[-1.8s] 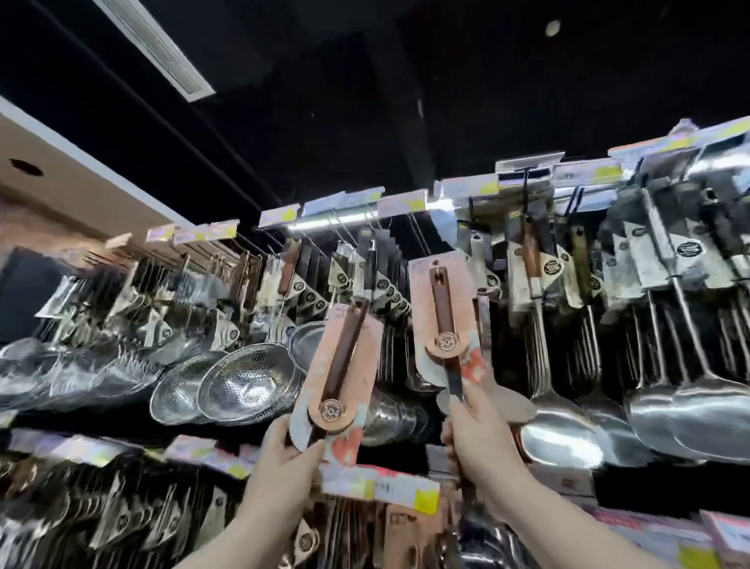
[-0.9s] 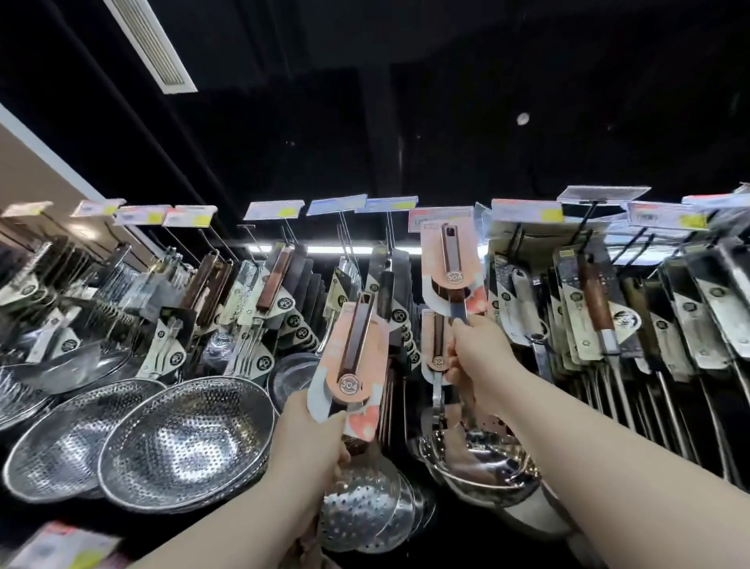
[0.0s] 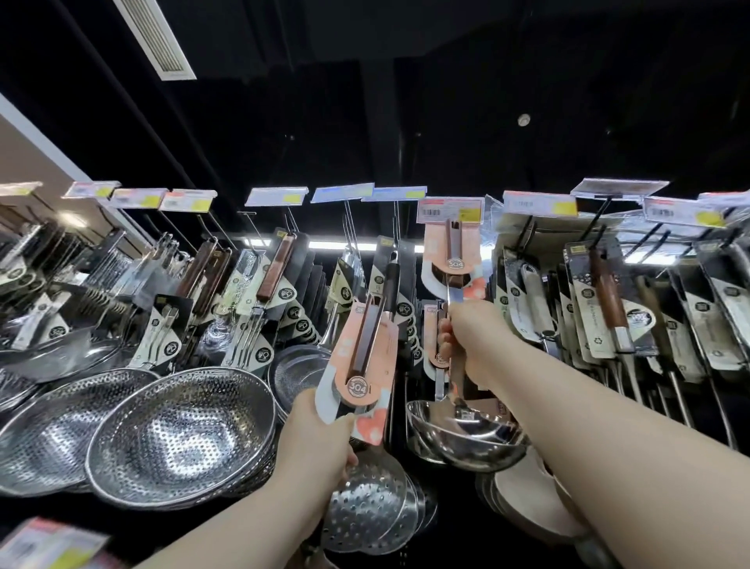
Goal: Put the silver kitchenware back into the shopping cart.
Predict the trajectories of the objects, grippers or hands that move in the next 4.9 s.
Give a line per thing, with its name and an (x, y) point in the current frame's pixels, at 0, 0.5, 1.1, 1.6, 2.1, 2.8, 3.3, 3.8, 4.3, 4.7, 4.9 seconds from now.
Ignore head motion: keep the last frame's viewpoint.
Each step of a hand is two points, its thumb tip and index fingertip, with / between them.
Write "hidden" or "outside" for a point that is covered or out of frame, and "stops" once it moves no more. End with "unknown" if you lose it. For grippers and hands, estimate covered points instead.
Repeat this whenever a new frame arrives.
steel ladle with brown handle on pink card: (457, 328) (452, 331) (455, 361) (443, 384) (450, 381) hidden hidden hidden hidden hidden hidden
steel ladle with brown handle on pink card: (340, 436) (332, 439) (341, 424) (342, 389) (397, 393) (427, 380) (441, 368) (446, 349) (447, 342) (452, 328) (455, 325)
left hand: (350, 411)/(347, 395) (345, 414)/(338, 398) (355, 395)/(348, 379) (354, 367)/(352, 346) (413, 362)/(406, 346) (438, 355)/(442, 373) (454, 354)/(465, 361) (462, 324)/(452, 289) (462, 324)/(438, 275) (464, 307)/(440, 267) (467, 305)/(443, 265)
right hand: (451, 318)/(441, 315) (445, 320)/(440, 320) (453, 344)/(442, 346) (437, 372)/(426, 374) (401, 341)/(422, 302) (418, 326)/(445, 291) (428, 307)/(434, 281) (435, 283)/(443, 279) (436, 270)/(445, 281) (447, 262)/(447, 265) (454, 259)/(451, 255)

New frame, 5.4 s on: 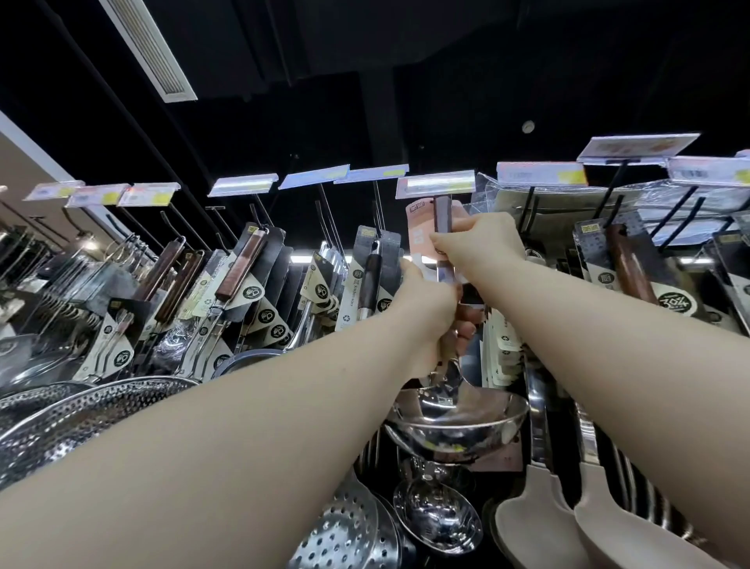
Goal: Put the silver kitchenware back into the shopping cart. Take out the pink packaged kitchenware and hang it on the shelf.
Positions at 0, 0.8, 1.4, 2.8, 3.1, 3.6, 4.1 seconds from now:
steel ladle with brown handle on pink card: (448, 314) (449, 313) (436, 327) (430, 367) (430, 367) hidden hidden
left hand: (450, 274)/(427, 261) (447, 296)/(465, 287) (419, 286)/(461, 310) (437, 421)/(409, 386) (515, 465)/(467, 400) unknown
right hand: (431, 231)/(441, 233) (432, 232)/(421, 245) (431, 243)/(438, 255) (453, 356)/(444, 339) (677, 445)/(636, 408) unknown

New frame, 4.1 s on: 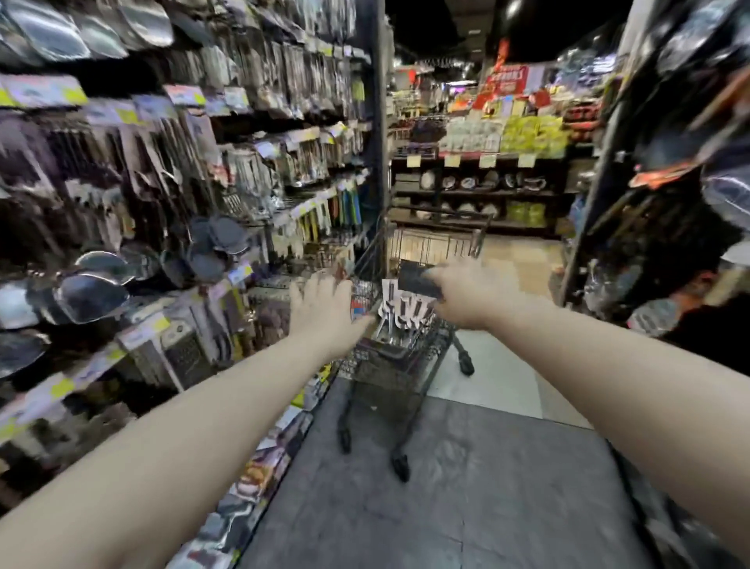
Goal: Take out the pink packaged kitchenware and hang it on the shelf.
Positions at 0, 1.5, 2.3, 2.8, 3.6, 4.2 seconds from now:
steel ladle with brown handle on pink card: (415, 321) (415, 321) (419, 331) (420, 330) (414, 282) (386, 254)
steel ladle with brown handle on pink card: (397, 319) (397, 319) (402, 324) (401, 326) (381, 280) (363, 270)
left hand: (374, 311)/(346, 282) (391, 305)/(379, 303) (403, 330)/(402, 331) (402, 328)/(403, 335) (383, 284)/(384, 284) (364, 267)/(369, 270)
right hand: (429, 298)/(420, 275) (413, 299)/(413, 300) (413, 332)/(417, 338) (419, 330)/(418, 336) (412, 281)/(411, 286) (383, 253)/(387, 258)

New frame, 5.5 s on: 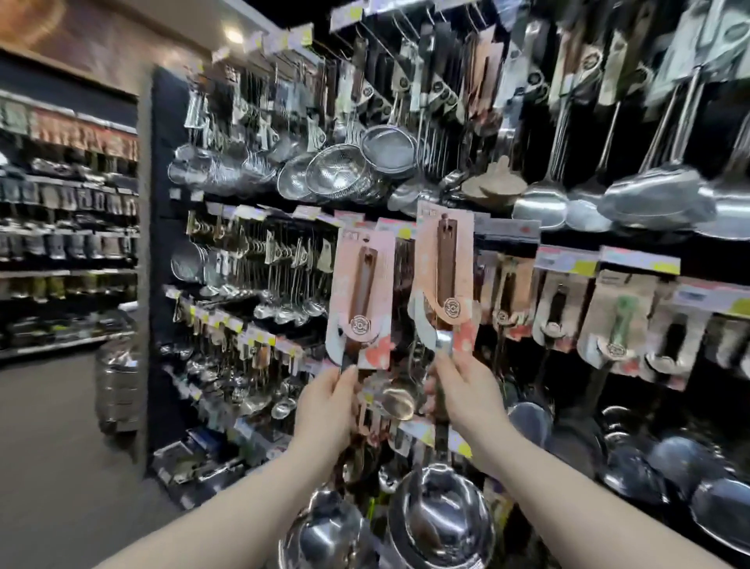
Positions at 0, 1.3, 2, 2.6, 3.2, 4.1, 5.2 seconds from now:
steel ladle with brown handle on pink card: (443, 375) (454, 120) (458, 107) (462, 134) hidden hidden hidden
steel ladle with brown handle on pink card: (346, 393) (392, 157) (399, 155) (401, 149) (438, 144) (456, 118) (467, 110)
left hand: (350, 366)/(352, 396) (398, 143)/(403, 156) (401, 135)/(405, 148) (405, 134)/(409, 147) (439, 124)/(442, 137) (447, 111)/(450, 123) (452, 109)/(457, 110)
right hand: (437, 350)/(432, 378) (450, 99)/(446, 108) (449, 86)/(445, 86) (460, 115)/(454, 127) (428, 108)/(439, 108) (438, 71)/(449, 69) (438, 61)/(452, 59)

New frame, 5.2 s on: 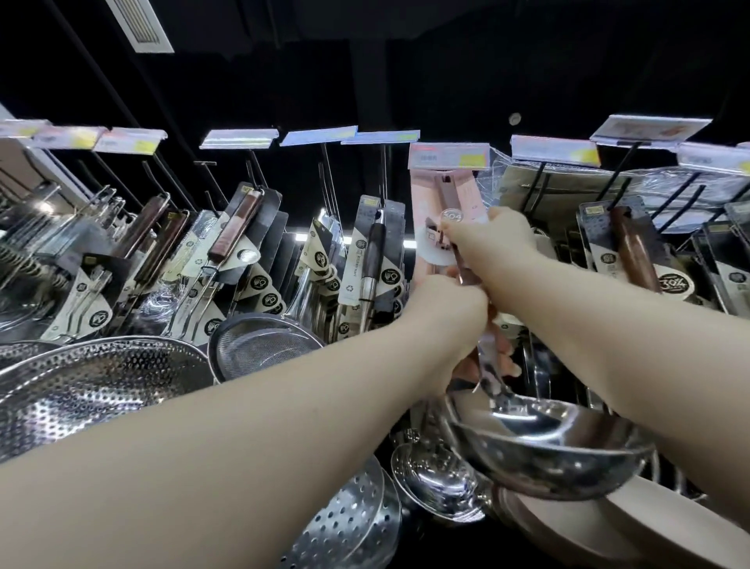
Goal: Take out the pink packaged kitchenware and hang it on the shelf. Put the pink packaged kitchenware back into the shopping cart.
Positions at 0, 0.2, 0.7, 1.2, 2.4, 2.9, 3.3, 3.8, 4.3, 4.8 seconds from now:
steel ladle with brown handle on pink card: (478, 311) (474, 298) (458, 348) (433, 364) hidden hidden hidden hidden hidden hidden
left hand: (486, 297)/(495, 302) (478, 282)/(488, 294) (475, 339)/(473, 361) (437, 392)/(442, 403) unknown
right hand: (436, 215)/(448, 224) (438, 204)/(452, 218) (428, 272)/(440, 280) (427, 329)/(443, 297) unknown

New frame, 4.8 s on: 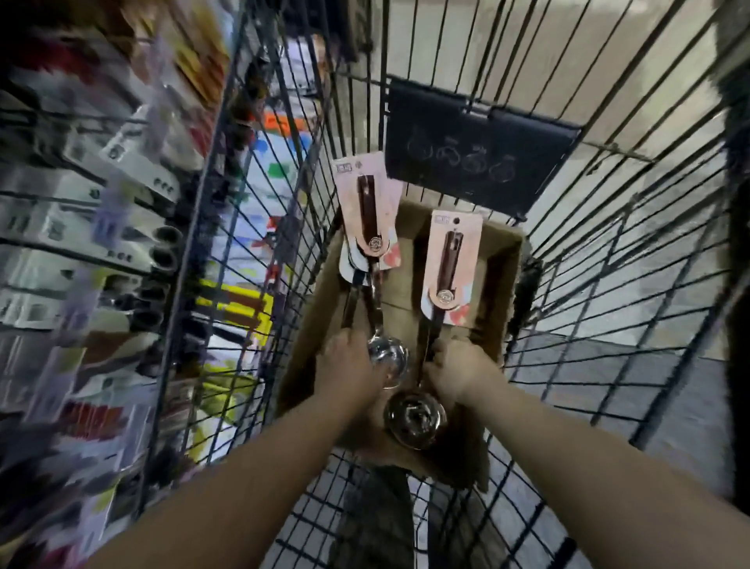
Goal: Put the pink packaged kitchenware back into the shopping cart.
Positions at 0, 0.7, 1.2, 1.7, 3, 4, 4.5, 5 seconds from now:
steel ladle with brown handle on pink card: (435, 328) (434, 327) (447, 314) (434, 329) hidden hidden hidden hidden
steel ladle with brown handle on pink card: (375, 279) (376, 279) (371, 297) (313, 345) hidden hidden hidden hidden
left hand: (390, 355)/(362, 325) (383, 298)/(382, 304) (376, 316)/(383, 323) (330, 363)/(343, 373) unknown
right hand: (429, 363)/(429, 358) (425, 335)/(428, 337) (439, 321)/(440, 334) (420, 325)/(421, 351) unknown

